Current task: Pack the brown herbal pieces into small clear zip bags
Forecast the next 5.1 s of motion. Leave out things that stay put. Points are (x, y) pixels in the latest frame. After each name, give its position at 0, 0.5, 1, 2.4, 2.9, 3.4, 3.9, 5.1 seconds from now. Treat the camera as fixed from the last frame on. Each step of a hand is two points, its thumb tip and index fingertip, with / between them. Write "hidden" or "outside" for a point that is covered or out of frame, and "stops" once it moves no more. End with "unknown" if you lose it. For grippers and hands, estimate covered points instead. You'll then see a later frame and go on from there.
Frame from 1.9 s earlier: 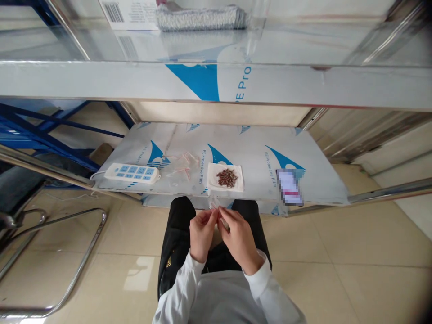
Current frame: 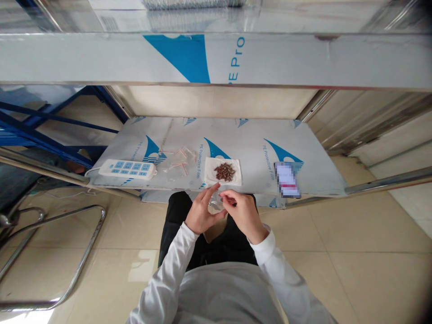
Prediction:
small clear zip bag: (217, 202) (215, 202) (213, 190) (216, 189) (215, 188) stops
left hand: (225, 209)/(221, 185) (222, 207)/(216, 189) (219, 192)/(213, 176) (222, 191)/(217, 175) (221, 190)/(217, 174) (223, 189)/(219, 173) (226, 192)/(217, 172) (214, 185)/(216, 191)
right hand: (224, 198)/(218, 197) (228, 175)/(228, 174) (225, 175)/(224, 171) (226, 180)/(226, 177) (226, 177)/(224, 176) (222, 180)/(217, 177) (224, 184)/(221, 182) (233, 178)/(234, 174)

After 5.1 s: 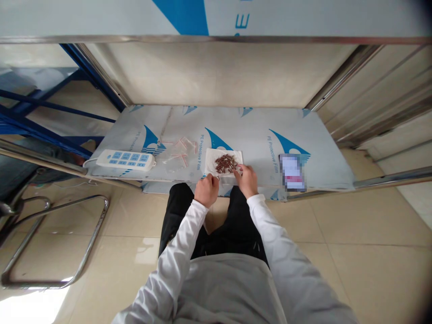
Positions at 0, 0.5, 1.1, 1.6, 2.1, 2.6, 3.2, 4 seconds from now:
small clear zip bag: (215, 178) (218, 176) (221, 174) (220, 176) (220, 175) (222, 174) (227, 176) (220, 176)
left hand: (214, 178)/(216, 184) (216, 175)/(218, 180) (219, 177)/(223, 183) (219, 177)/(221, 184) (219, 176)/(222, 182) (221, 175)/(225, 181) (228, 179)/(230, 185) (217, 176)/(219, 184)
right hand: (235, 170)/(236, 167) (230, 167)/(229, 165) (227, 175)/(222, 170) (232, 171)/(232, 167) (231, 169)/(230, 168) (229, 175)/(228, 180) (231, 174)/(231, 175) (236, 160)/(234, 163)

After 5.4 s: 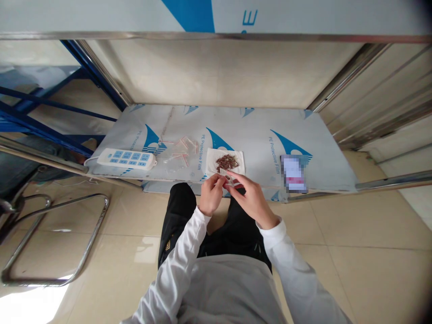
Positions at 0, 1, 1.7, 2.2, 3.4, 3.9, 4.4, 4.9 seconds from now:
small clear zip bag: (226, 181) (232, 183) (236, 199) (229, 202) (231, 197) (230, 197) (230, 200) (228, 201)
pinch of brown herbal pieces: hidden (233, 192) (237, 205) (227, 209) (227, 204) (227, 204) (225, 210) hidden
left hand: (224, 177)/(227, 185) (223, 174)/(222, 176) (234, 183)/(230, 189) (232, 184)/(223, 192) (231, 188)/(226, 188) (231, 187)/(228, 186) (226, 187)/(225, 190) (226, 190)/(226, 191)
right hand: (229, 186)/(226, 173) (243, 175)/(238, 174) (231, 185)/(228, 189) (230, 187)/(226, 190) (231, 185)/(230, 188) (232, 187)/(229, 188) (237, 186)/(236, 192) (229, 192)/(226, 188)

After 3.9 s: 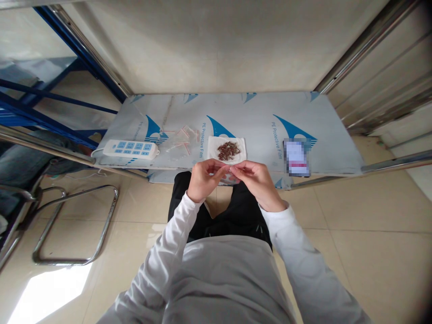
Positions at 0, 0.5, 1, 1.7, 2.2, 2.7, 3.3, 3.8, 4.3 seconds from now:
small clear zip bag: (228, 176) (228, 178) (227, 179) (235, 179) (241, 184) (265, 146) stops
small clear zip bag: hidden hidden hidden hidden hidden hidden (170, 151) (206, 173) (219, 184)
pinch of brown herbal pieces: (226, 184) (224, 189) hidden hidden (238, 192) (260, 149) stops
left hand: (231, 169)/(228, 169) (225, 169)/(225, 173) (225, 172)/(227, 174) (226, 174)/(227, 176) (233, 175)/(232, 175) (203, 176)/(203, 176) (177, 153)/(175, 151) (205, 180)/(195, 177) (223, 189)/(224, 191)
right hand: (231, 169)/(229, 171) (237, 168)/(236, 174) (228, 174)/(226, 171) (245, 176)/(242, 179) (243, 176)/(238, 176) (267, 136)/(269, 136) (218, 159)/(216, 152) (218, 176)/(215, 176) (225, 198)/(222, 189)

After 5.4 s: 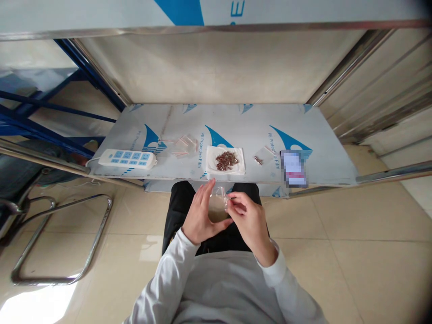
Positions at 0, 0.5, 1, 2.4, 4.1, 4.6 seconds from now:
small clear zip bag: (217, 200) (220, 204) (219, 205) (212, 183) (213, 181) (216, 182)
pinch of brown herbal pieces: hidden hidden hidden hidden (233, 162) (218, 168)
left hand: (230, 216)/(217, 184) (229, 212)/(229, 188) (226, 211)/(222, 193) (219, 184)/(211, 171) (221, 182)/(213, 168) (224, 182)/(219, 168)
right hand: (229, 203)/(228, 198) (229, 207)/(222, 199) (230, 196)/(225, 194) (234, 164)/(232, 159) (236, 163)/(233, 162) (219, 173)/(215, 169)

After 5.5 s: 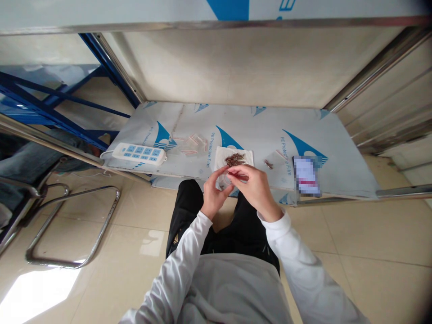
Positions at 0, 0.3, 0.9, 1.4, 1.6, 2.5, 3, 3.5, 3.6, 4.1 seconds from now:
small clear zip bag: (223, 183) (223, 183) (222, 183) (223, 182) (228, 180) (244, 177) (242, 181) (242, 185) (242, 187) (239, 195)
pinch of brown herbal pieces: (229, 173) (229, 174) hidden hidden hidden hidden (238, 192) (240, 196) (241, 197) (238, 203)
left hand: (233, 183)/(228, 168) (233, 183)/(227, 168) (232, 183)/(225, 168) (234, 183)/(224, 166) (235, 187)/(225, 167) (230, 187)/(229, 178) (238, 165)/(237, 168) (242, 174)/(240, 177) (241, 176)/(238, 178) (234, 185)/(235, 189)
right hand: (229, 175)/(227, 171) (228, 176)/(228, 174) (230, 175)/(230, 170) (229, 183)/(230, 171) (236, 179)/(235, 173) (258, 172)/(255, 169) (257, 170)/(250, 168) (253, 175)/(250, 178) (249, 179)/(246, 178) (239, 186)/(237, 187)

